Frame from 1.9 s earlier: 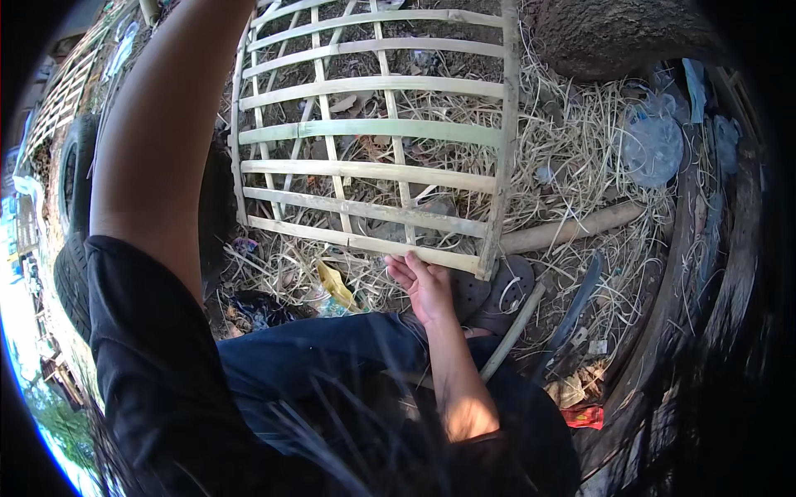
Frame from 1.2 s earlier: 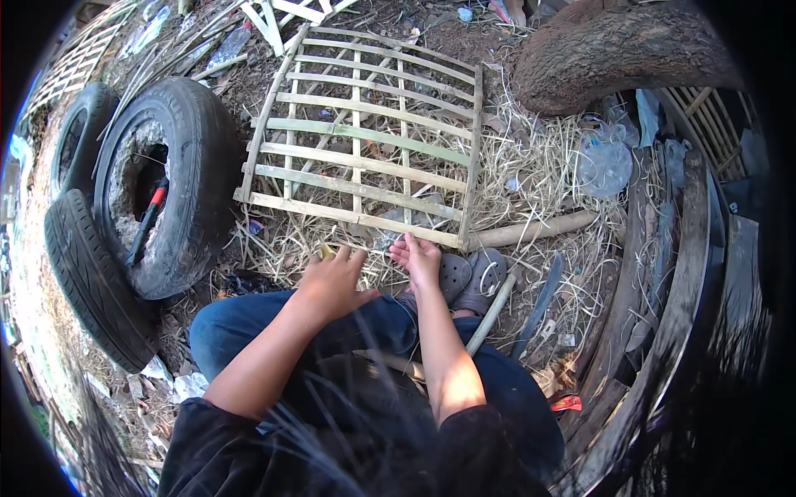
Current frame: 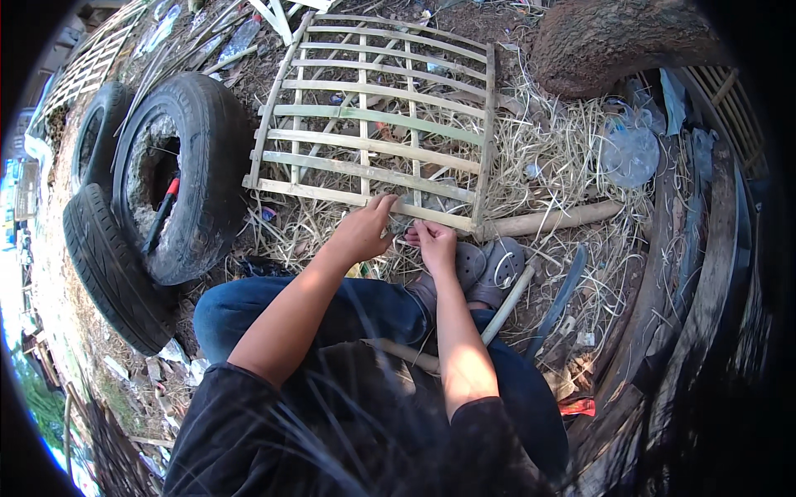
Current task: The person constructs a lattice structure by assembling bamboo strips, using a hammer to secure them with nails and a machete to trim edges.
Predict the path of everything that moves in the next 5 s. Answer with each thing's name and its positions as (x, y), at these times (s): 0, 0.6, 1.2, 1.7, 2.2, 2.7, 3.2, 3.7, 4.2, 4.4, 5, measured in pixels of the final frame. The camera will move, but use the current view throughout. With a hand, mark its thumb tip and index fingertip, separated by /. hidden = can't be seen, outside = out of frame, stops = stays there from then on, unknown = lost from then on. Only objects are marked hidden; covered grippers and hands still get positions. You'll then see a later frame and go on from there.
left hand: (391, 238)/(394, 197) (388, 241)/(391, 202) (393, 248)/(404, 204) (396, 254)/(410, 210) (402, 264)/(407, 225) (390, 313)/(398, 264) (347, 271)/(344, 235) (347, 277)/(346, 246) (346, 286)/(347, 253) (356, 301)/(347, 263) (325, 401)/(321, 370)
right hand: (418, 221)/(411, 227) (412, 218)/(410, 230) (410, 233)/(414, 237) (403, 271)/(409, 266) (461, 383)/(474, 363) (486, 409)/(502, 387) (509, 415)/(529, 389) (504, 411)/(525, 385) (502, 388)/(521, 367) (509, 389)/(524, 368) (320, 240)/(321, 237)

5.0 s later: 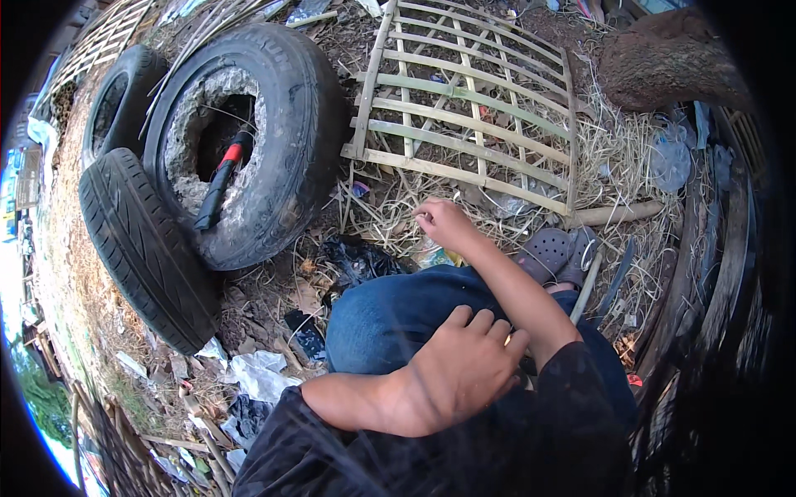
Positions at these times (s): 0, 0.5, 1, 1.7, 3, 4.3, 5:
small metal nail: hidden hidden (387, 199) (532, 194) (521, 193) stops
left hand: (510, 378)/(507, 346) (481, 330)/(480, 284) (473, 306)/(468, 258) (485, 289)/(482, 246) (507, 205)/(506, 182) (511, 209)/(503, 182) (514, 208)/(507, 179)
right hand: (420, 218)/(418, 214) (393, 205)/(392, 203) (384, 203)/(386, 200) (529, 198)/(531, 192) stops

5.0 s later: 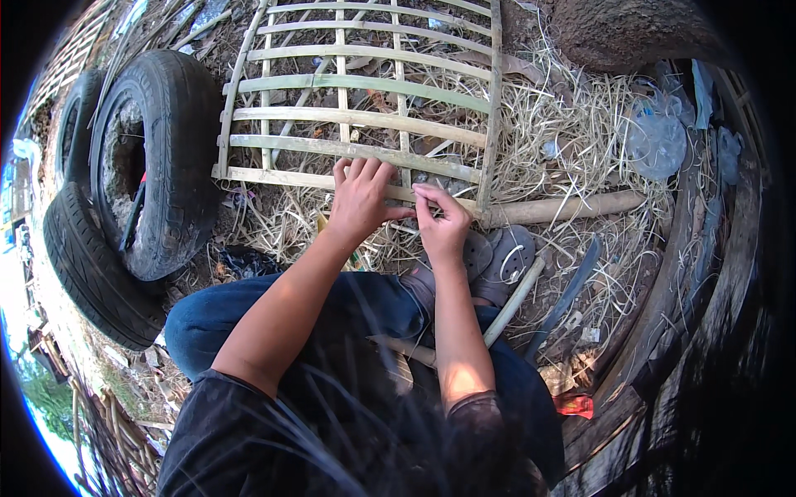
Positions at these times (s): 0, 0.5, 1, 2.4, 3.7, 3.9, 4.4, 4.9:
hammer with pale handle: (515, 298) (515, 298) (515, 298) (515, 298) (515, 298) (515, 298) (519, 308) (494, 297)
left hand: (408, 208)/(393, 174) (399, 209)/(396, 180) (401, 211)/(396, 182) (404, 201)/(401, 185) (414, 196)/(402, 191) stops
right hand: (421, 194)/(420, 188) (417, 196)/(414, 191) (416, 196)/(412, 191) (417, 198)/(413, 191) (506, 249)/(512, 231) (520, 296)/(555, 291) (516, 297)/(516, 301) (480, 302)/(477, 312)

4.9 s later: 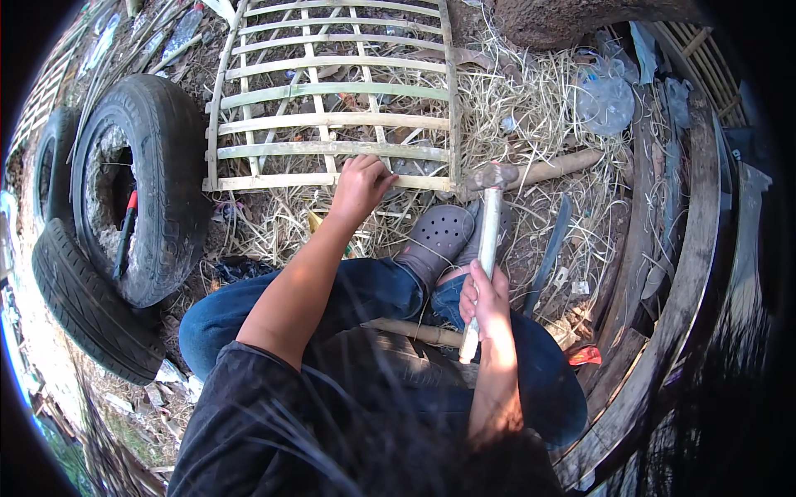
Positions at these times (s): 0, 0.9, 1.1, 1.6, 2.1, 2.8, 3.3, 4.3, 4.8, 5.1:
hammer with pale handle: (485, 251) (412, 229) (411, 230) (406, 230) (403, 230) (407, 228) (410, 233) (406, 233) (402, 228) (405, 226)
left hand: (394, 178)/(382, 178) (395, 179)/(385, 177) (395, 179)/(385, 178) (396, 179)/(385, 178) (394, 179)/(383, 177) (396, 178)/(383, 175) (397, 179)/(384, 176) (394, 205)/(376, 166) (374, 226)/(368, 172) (373, 224)/(368, 171)
right hand: (473, 260)/(472, 272) (420, 242)/(421, 259) (419, 239)/(420, 256) (420, 238)/(421, 255) (423, 236)/(423, 254) (426, 234)/(425, 254) (428, 236)/(425, 254) (434, 237)/(430, 253) (426, 236)/(420, 255) (435, 234)/(429, 253)

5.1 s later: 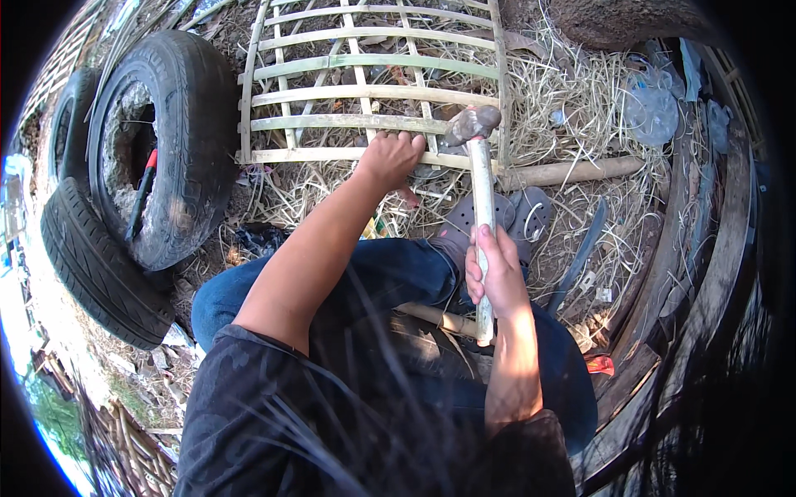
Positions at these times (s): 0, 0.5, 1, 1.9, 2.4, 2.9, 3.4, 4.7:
hammer with pale handle: (483, 215) (469, 215) (472, 215) (474, 216) (466, 222) (458, 224) (465, 224) (490, 221)
left hand: (407, 203)/(408, 148) (404, 203)/(407, 149) (405, 202)/(408, 146) (410, 202)/(410, 147) (411, 203)/(410, 145) (414, 203)/(416, 143) (411, 202)/(413, 143) (432, 196)/(418, 142)
right hand: (479, 222)/(470, 242) (465, 224)/(461, 240) (466, 234)/(459, 244) (467, 238)/(456, 243) (466, 233)/(461, 247) (461, 243)/(454, 245) (460, 244)/(458, 245) (487, 236)/(483, 246)

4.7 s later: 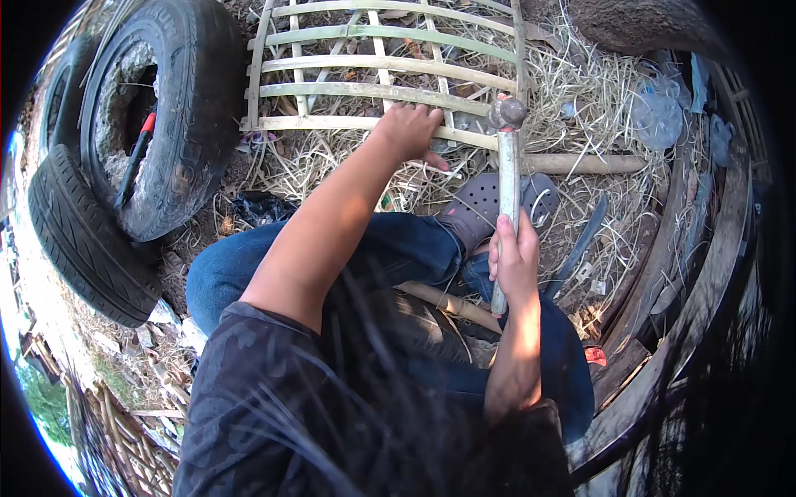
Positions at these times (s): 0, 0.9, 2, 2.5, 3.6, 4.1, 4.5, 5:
hammer with pale handle: (507, 199) (526, 204) (558, 225) stops
left hand: (442, 172)/(431, 117) (434, 148)/(409, 125) (433, 86)/(407, 87) (435, 93)/(402, 96) (444, 94)/(411, 96) (437, 95)/(406, 94) (434, 93)/(399, 97) (428, 91)/(394, 95)
right hand: (502, 214)/(496, 225) (517, 211)/(509, 225) (448, 146)/(468, 133) (450, 135)/(461, 144) (456, 131)/(464, 136) (450, 137)/(459, 140) (449, 136)/(457, 138) (443, 161)/(457, 156)

